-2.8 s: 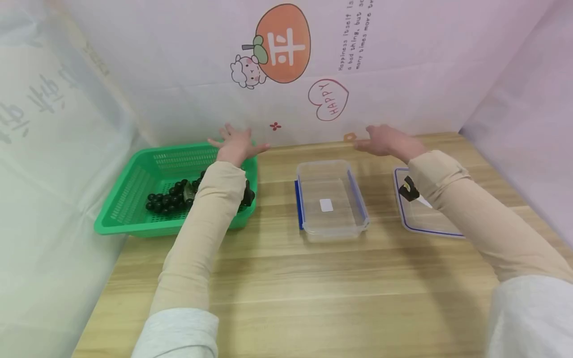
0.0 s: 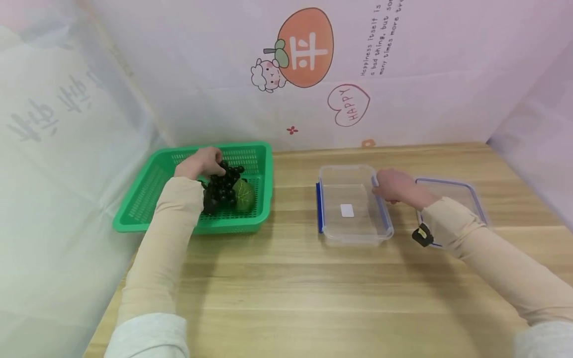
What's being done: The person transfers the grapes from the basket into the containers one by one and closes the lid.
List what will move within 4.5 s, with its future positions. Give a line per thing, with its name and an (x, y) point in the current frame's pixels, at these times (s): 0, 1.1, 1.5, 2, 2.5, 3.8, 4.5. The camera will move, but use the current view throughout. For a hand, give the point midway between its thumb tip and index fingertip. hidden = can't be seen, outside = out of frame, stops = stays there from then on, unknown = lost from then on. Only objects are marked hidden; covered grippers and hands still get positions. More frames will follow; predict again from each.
dark grape bunch with green leaves: (228, 187) (229, 168) (231, 162) (237, 158) (245, 154) (267, 151) (278, 151)
left hand: (225, 168) (225, 151) (228, 145) (235, 139) (243, 135) (266, 132) (277, 133)

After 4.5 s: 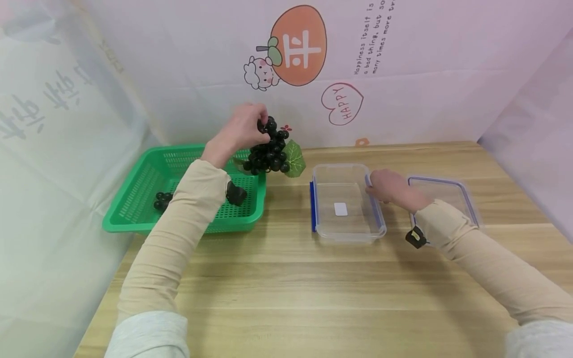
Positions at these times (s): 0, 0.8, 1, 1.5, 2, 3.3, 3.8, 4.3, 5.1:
dark grape bunch with green leaves: (271, 150) (281, 152) (283, 153) (292, 156) (299, 157) (322, 167) (328, 172) (336, 176) (344, 185)
left hand: (270, 131) (282, 134) (285, 134) (293, 137) (301, 138) (327, 147) (335, 153) (345, 157) (354, 165)

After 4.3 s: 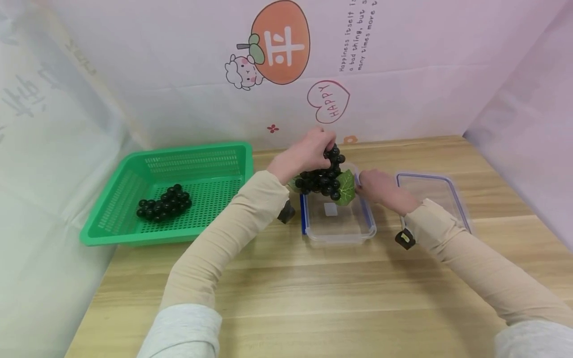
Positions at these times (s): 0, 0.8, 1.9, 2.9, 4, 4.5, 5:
dark grape bunch with green leaves: (324, 176) (332, 185) (333, 193) stops
left hand: (333, 157) (342, 165) (339, 174) (334, 174) (247, 151) (213, 158) (190, 168)

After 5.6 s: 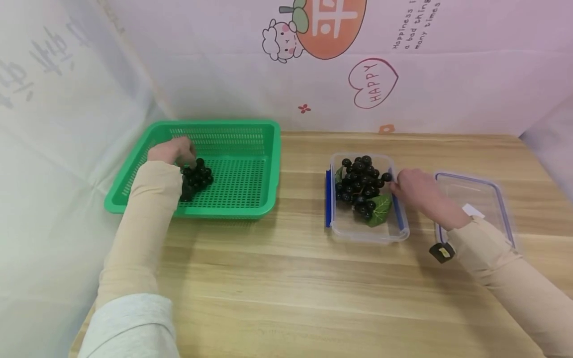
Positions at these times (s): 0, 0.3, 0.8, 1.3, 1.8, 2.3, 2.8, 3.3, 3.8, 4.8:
dark grape bunch: (195, 177) (195, 177) (198, 175) (195, 172) (195, 168) (201, 165) (214, 163) (221, 161) (232, 159) (248, 154)
left hand: (201, 163) (199, 167) (202, 166) (198, 165) (201, 157) (208, 151) (218, 148) (224, 145) (232, 143) (245, 136)

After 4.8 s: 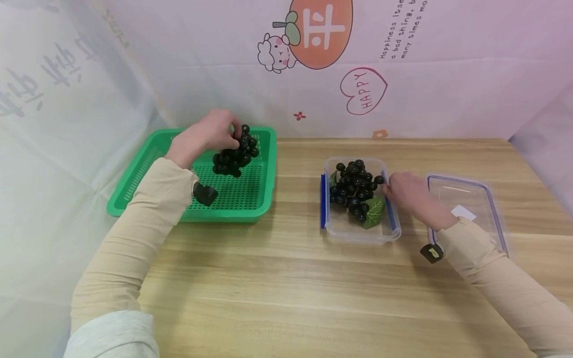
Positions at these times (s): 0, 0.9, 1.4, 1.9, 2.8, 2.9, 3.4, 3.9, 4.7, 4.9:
dark grape bunch: (235, 152) (256, 145) (272, 139) (286, 137) (304, 142) (306, 145) (318, 154) (340, 163) (363, 179) (366, 189)
left hand: (241, 141) (261, 134) (278, 128) (292, 128) (310, 134) (313, 135) (327, 144) (350, 153) (371, 173) (374, 183)

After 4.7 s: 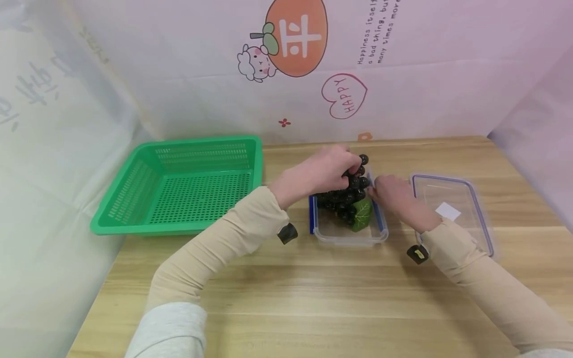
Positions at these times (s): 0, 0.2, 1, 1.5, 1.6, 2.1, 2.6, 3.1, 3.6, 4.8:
dark grape bunch: (345, 182) (348, 192) (351, 221) (350, 224) (351, 224) (350, 225) (348, 223) (346, 219) stops
left hand: (352, 176) (355, 186) (361, 214) (360, 217) (360, 217) (361, 218) (363, 208) (318, 181) (319, 192) (323, 195)
right hand: (380, 192) (381, 193) (383, 192) (383, 192) (384, 193) (383, 193) (383, 193) (380, 194) (381, 194) (411, 194)

